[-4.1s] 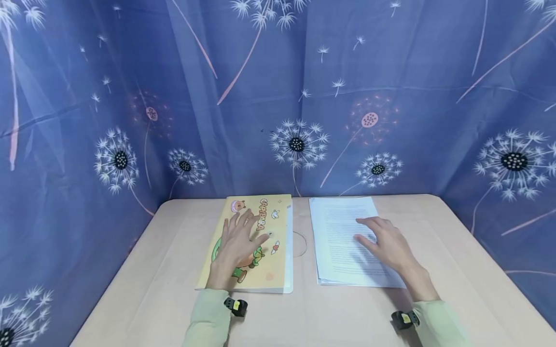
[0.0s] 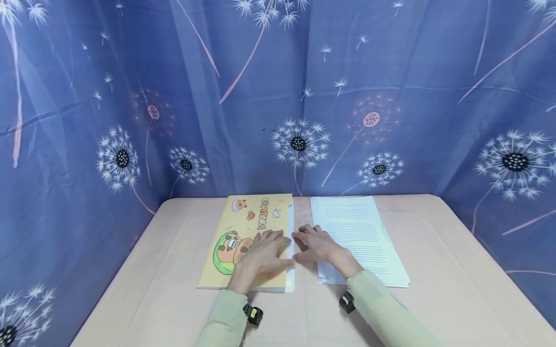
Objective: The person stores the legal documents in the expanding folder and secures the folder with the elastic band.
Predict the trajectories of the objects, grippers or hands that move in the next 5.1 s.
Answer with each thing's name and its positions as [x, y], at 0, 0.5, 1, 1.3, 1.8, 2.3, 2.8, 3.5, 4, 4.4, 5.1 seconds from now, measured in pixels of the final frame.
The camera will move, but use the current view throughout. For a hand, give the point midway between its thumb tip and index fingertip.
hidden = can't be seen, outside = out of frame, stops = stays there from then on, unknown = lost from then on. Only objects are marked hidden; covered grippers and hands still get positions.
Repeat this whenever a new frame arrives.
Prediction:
left hand: [296, 250] [294, 250] [293, 245] [290, 239] [280, 231] [264, 221] [256, 216] [234, 209] [236, 209] stops

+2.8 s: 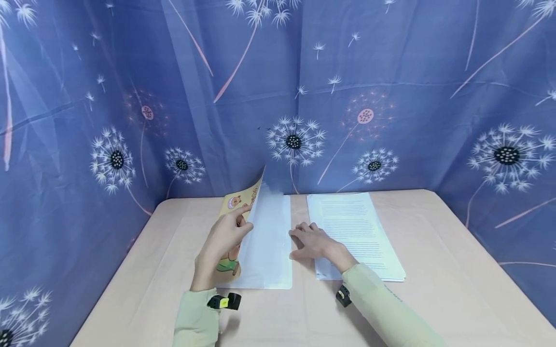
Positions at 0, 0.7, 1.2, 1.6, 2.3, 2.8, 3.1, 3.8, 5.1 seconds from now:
left hand: [252, 215] [230, 208] stops
right hand: [293, 243] [292, 244] [293, 244] [292, 243] [292, 241] [301, 237] [307, 235] [322, 233] [362, 230]

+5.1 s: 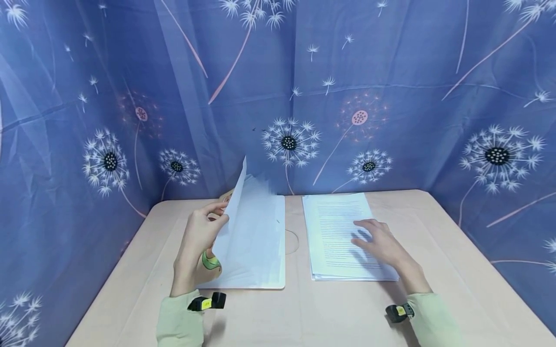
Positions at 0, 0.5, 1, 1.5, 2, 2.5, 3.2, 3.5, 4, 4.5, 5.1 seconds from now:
bunch of printed white documents: [347, 235] [347, 235] [347, 235] [348, 235] [349, 234] [354, 234] [353, 230] [352, 227] [352, 221] [350, 213] [343, 203]
right hand: [357, 231] [367, 230] [376, 231] [378, 236] [382, 236] [388, 231] [387, 221] [389, 217] [393, 211] [392, 205] [387, 200]

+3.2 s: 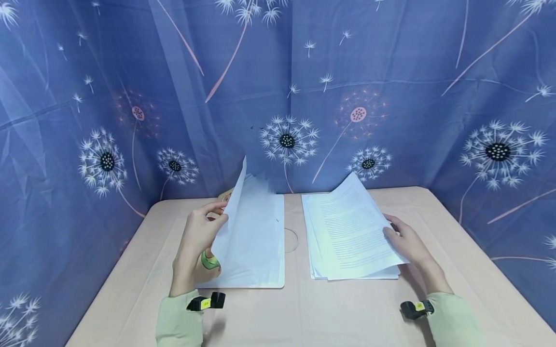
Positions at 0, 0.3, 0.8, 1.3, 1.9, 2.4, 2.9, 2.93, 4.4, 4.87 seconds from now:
bunch of printed white documents: [353, 228] [351, 225] [351, 220] [349, 211] [342, 201] [330, 194] [318, 181] [318, 180] [285, 192] [279, 202]
right hand: [387, 219] [388, 215] [392, 209] [392, 203] [386, 198] [379, 191] [368, 178] [367, 178] [328, 187] [320, 195]

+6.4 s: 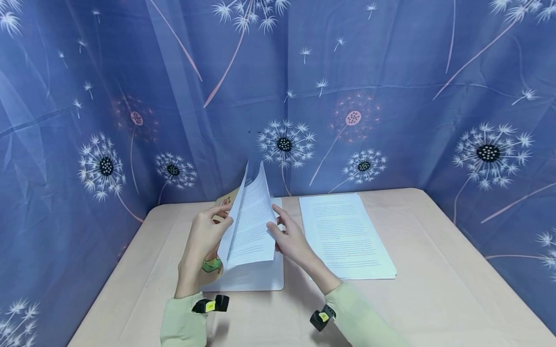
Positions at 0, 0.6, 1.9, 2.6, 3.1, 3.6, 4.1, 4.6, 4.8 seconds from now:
right hand: [273, 213] [268, 216] [255, 221] [253, 220] [255, 220] [271, 219] [295, 222] [322, 226] [330, 225]

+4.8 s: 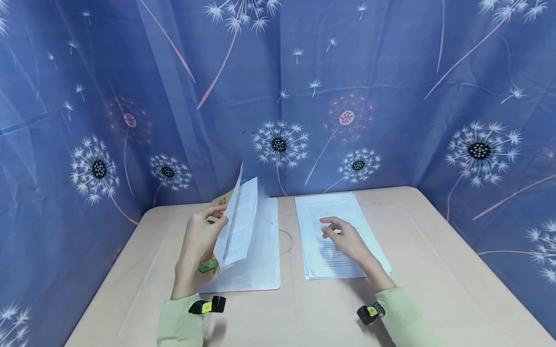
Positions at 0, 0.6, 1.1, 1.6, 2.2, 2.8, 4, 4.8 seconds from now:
bunch of printed white documents: [339, 233] [339, 233] [339, 233] [339, 233] [339, 233] [341, 233] [344, 227] [344, 218]
right hand: [325, 224] [347, 225] [362, 227] [373, 226] [374, 233] [375, 235] [376, 224] [378, 217]

